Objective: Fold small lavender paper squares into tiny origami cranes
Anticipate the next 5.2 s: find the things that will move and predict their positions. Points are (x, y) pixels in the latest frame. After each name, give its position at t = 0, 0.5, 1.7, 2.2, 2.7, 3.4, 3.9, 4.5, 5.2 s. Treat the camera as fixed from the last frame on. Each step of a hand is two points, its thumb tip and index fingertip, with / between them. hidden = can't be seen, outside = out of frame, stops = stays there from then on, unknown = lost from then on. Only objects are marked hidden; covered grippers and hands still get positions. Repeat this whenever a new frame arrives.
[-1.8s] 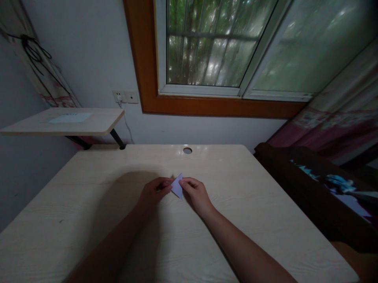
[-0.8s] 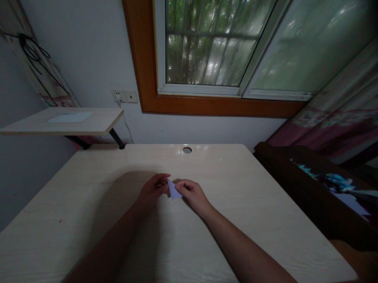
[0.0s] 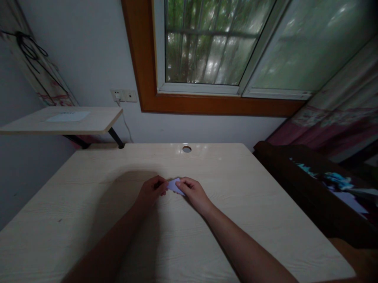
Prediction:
left hand: (168, 183)/(166, 187) (170, 185)/(168, 190) (171, 188)/(173, 182) stops

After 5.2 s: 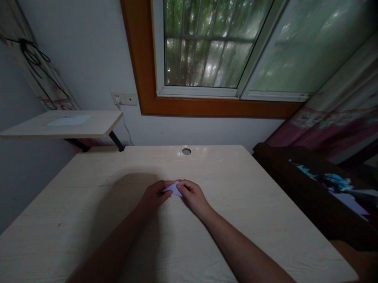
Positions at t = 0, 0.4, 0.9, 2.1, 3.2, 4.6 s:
right hand: (178, 185)/(176, 190) (178, 185)/(175, 190) (174, 189)/(173, 187) stops

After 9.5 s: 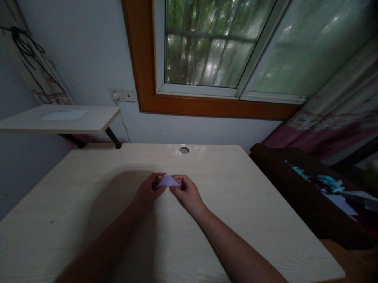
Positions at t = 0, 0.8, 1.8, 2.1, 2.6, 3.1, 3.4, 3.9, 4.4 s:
folded lavender paper: (168, 182) (167, 181) (173, 176) (173, 177) (168, 182) (169, 187) (168, 190) (168, 191) (170, 185)
left hand: (164, 186)/(165, 175) (164, 186)/(163, 174) (159, 178)/(156, 169) (159, 182)/(160, 173) (163, 184)/(165, 183) (166, 187)/(166, 186) (166, 188)/(165, 188) (165, 189)/(165, 190) (157, 179)/(158, 182)
right hand: (174, 187)/(173, 181) (173, 185)/(174, 175) (178, 181)/(181, 175) (178, 181)/(181, 173) (175, 184)/(174, 176) (174, 185)/(172, 186) (172, 187)/(170, 189) (170, 189)/(169, 190) (177, 182)/(175, 184)

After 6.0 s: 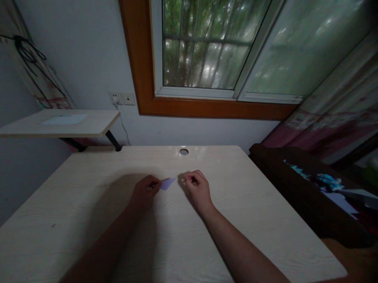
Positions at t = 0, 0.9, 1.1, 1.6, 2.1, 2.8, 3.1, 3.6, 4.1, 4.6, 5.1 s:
folded lavender paper: (166, 184) (169, 192) (169, 188) (171, 186) (169, 191) (167, 185) (170, 186) (177, 180) (173, 185) (173, 187) (171, 191)
left hand: (160, 184)/(160, 186) (165, 189)/(165, 192) (162, 186)/(162, 188) (161, 182)/(162, 181) (167, 190)/(168, 191) (161, 184)/(161, 186) (163, 185)/(163, 187) (156, 179)/(156, 181) (165, 190)/(171, 181) (168, 192)/(172, 182) (167, 190)/(168, 190)
right hand: (186, 178)/(184, 179) (173, 188)/(171, 191) (177, 185)/(175, 187) (178, 184)/(176, 186) (173, 190)/(171, 190) (185, 178)/(182, 179) (177, 184)/(175, 187) (186, 177)/(185, 181) (181, 180)/(180, 187) (180, 181)/(179, 187) (177, 184)/(176, 189)

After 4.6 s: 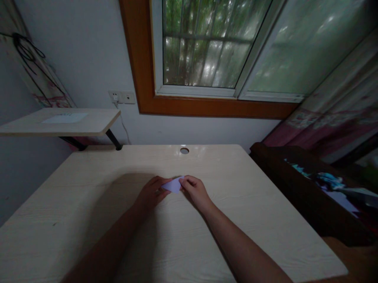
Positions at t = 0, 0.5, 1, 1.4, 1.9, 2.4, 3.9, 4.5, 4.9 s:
folded lavender paper: (173, 186) (171, 189) (170, 194) (169, 189) (169, 185) (175, 178) (172, 180) stops
left hand: (168, 191)/(172, 181) (168, 188)/(169, 189) (167, 191)/(167, 195) (165, 187)/(164, 191) (165, 184)/(165, 188) (167, 187)/(167, 192) (169, 190)/(171, 176) stops
right hand: (180, 179)/(180, 186) (177, 183)/(176, 188) (176, 188)/(174, 190) (186, 177)/(183, 180) (174, 188)/(174, 191) (182, 178)/(181, 182) (178, 181)/(179, 184) stops

